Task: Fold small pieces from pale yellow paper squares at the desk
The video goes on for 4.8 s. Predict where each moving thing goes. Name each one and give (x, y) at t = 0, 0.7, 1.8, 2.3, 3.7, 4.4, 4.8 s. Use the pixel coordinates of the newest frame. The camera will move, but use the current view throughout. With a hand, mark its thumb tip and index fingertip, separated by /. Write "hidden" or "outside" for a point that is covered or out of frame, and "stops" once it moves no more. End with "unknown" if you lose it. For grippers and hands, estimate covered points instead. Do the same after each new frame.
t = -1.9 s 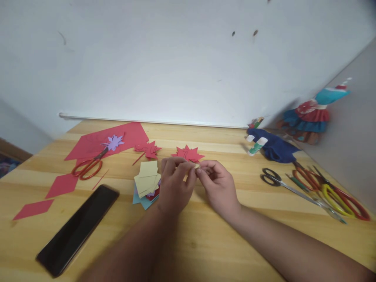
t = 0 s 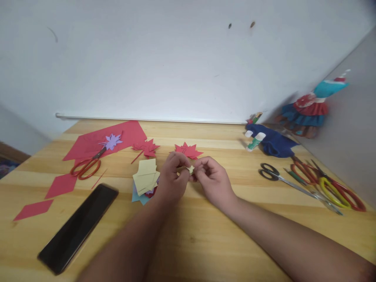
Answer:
small folded pale yellow paper: (191, 169) (189, 172) (189, 172) (191, 167) (186, 166) (188, 158) (189, 156)
left hand: (183, 170)/(188, 169) (190, 166)/(189, 165) (189, 166)/(188, 166) (186, 168)/(186, 167) (181, 165)/(183, 159) (193, 162)/(190, 164) (193, 160)/(189, 166)

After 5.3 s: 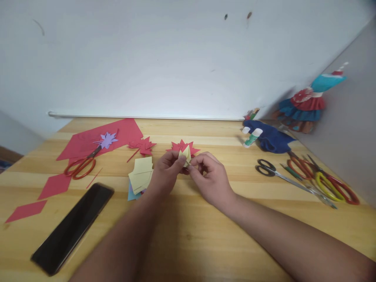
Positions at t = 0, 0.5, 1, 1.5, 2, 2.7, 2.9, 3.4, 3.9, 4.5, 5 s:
left hand: (188, 155)/(184, 161) (190, 157)/(187, 162) (187, 155)/(185, 163) (181, 152)/(183, 162) (186, 157)/(182, 155) (181, 162)/(171, 151) (187, 162)/(175, 145) (189, 157)/(186, 156) (184, 155)/(183, 156) (185, 154)/(182, 159) (184, 157)/(182, 163)
right hand: (190, 167)/(191, 169) (189, 165)/(193, 171) (190, 163)/(194, 167) (188, 164)/(192, 166) (189, 166)/(189, 164) (186, 172)/(194, 162) (194, 163)/(198, 160) (194, 162)/(195, 160) (195, 165)/(187, 163) (192, 168)/(185, 169) (191, 173)/(184, 173)

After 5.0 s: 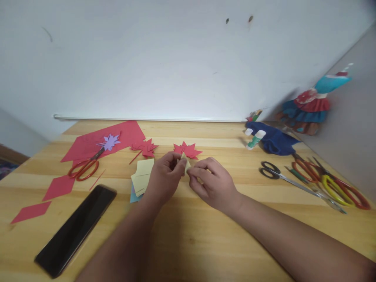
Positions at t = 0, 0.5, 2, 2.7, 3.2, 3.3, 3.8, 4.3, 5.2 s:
right hand: (193, 175)/(186, 175) (194, 173)/(191, 176) (199, 168)/(199, 171) (196, 166)/(198, 168) (195, 169)/(196, 166) (195, 169)/(196, 169) (192, 169)/(193, 172) (191, 176)/(187, 170) (195, 171)/(192, 170)

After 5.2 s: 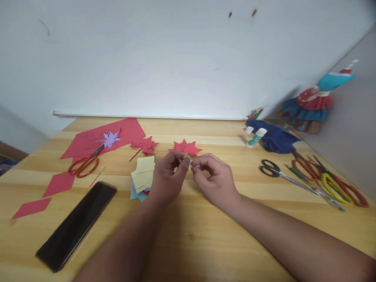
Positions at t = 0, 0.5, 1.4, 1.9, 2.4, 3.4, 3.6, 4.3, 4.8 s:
left hand: (187, 159)/(186, 161) (189, 160)/(189, 164) (193, 156)/(186, 156) (188, 155)/(180, 155) (190, 157)/(180, 152) stops
right hand: (195, 169)/(192, 168) (194, 161)/(194, 164) (194, 160)/(197, 164) (190, 167)/(195, 166) (193, 165)/(194, 166) (192, 158)/(195, 161) (194, 161)/(194, 158) (191, 162)/(194, 161) (193, 165)/(196, 164)

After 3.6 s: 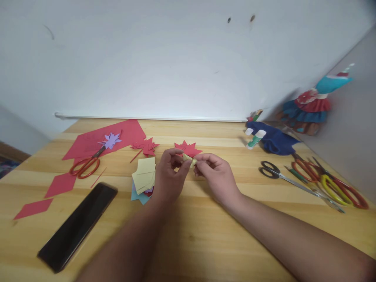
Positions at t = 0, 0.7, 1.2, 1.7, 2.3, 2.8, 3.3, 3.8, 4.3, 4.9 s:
right hand: (194, 162)/(194, 159) (191, 163)/(194, 162) (193, 166)/(196, 165) (192, 165)/(192, 168) (192, 170)/(188, 170) (189, 167)/(192, 167) (192, 168)/(190, 165) (196, 168)/(196, 169) (190, 171)/(190, 167) (191, 166)/(195, 166)

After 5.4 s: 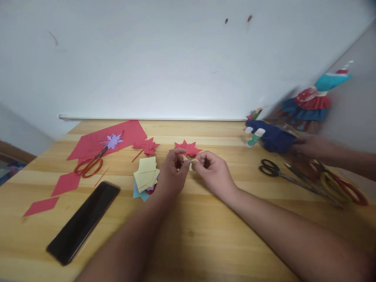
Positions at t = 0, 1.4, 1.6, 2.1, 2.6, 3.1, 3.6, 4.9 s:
small folded pale yellow paper: (190, 162) (189, 163) (189, 168) (193, 168) (193, 166) (198, 161) (195, 157) (196, 161)
left hand: (189, 161)/(185, 152) (193, 159)/(187, 152) (193, 160)/(189, 161) (193, 159)/(188, 167) (187, 158)/(189, 163) (198, 169)/(194, 162) (197, 162)/(189, 163) (189, 168)/(195, 164)
right hand: (193, 162)/(195, 164) (194, 164)/(196, 167) (195, 166)/(194, 168) (198, 172)/(195, 173) (199, 173)/(197, 173) (199, 159)/(203, 155) (192, 159)/(198, 165) (193, 161)/(194, 161)

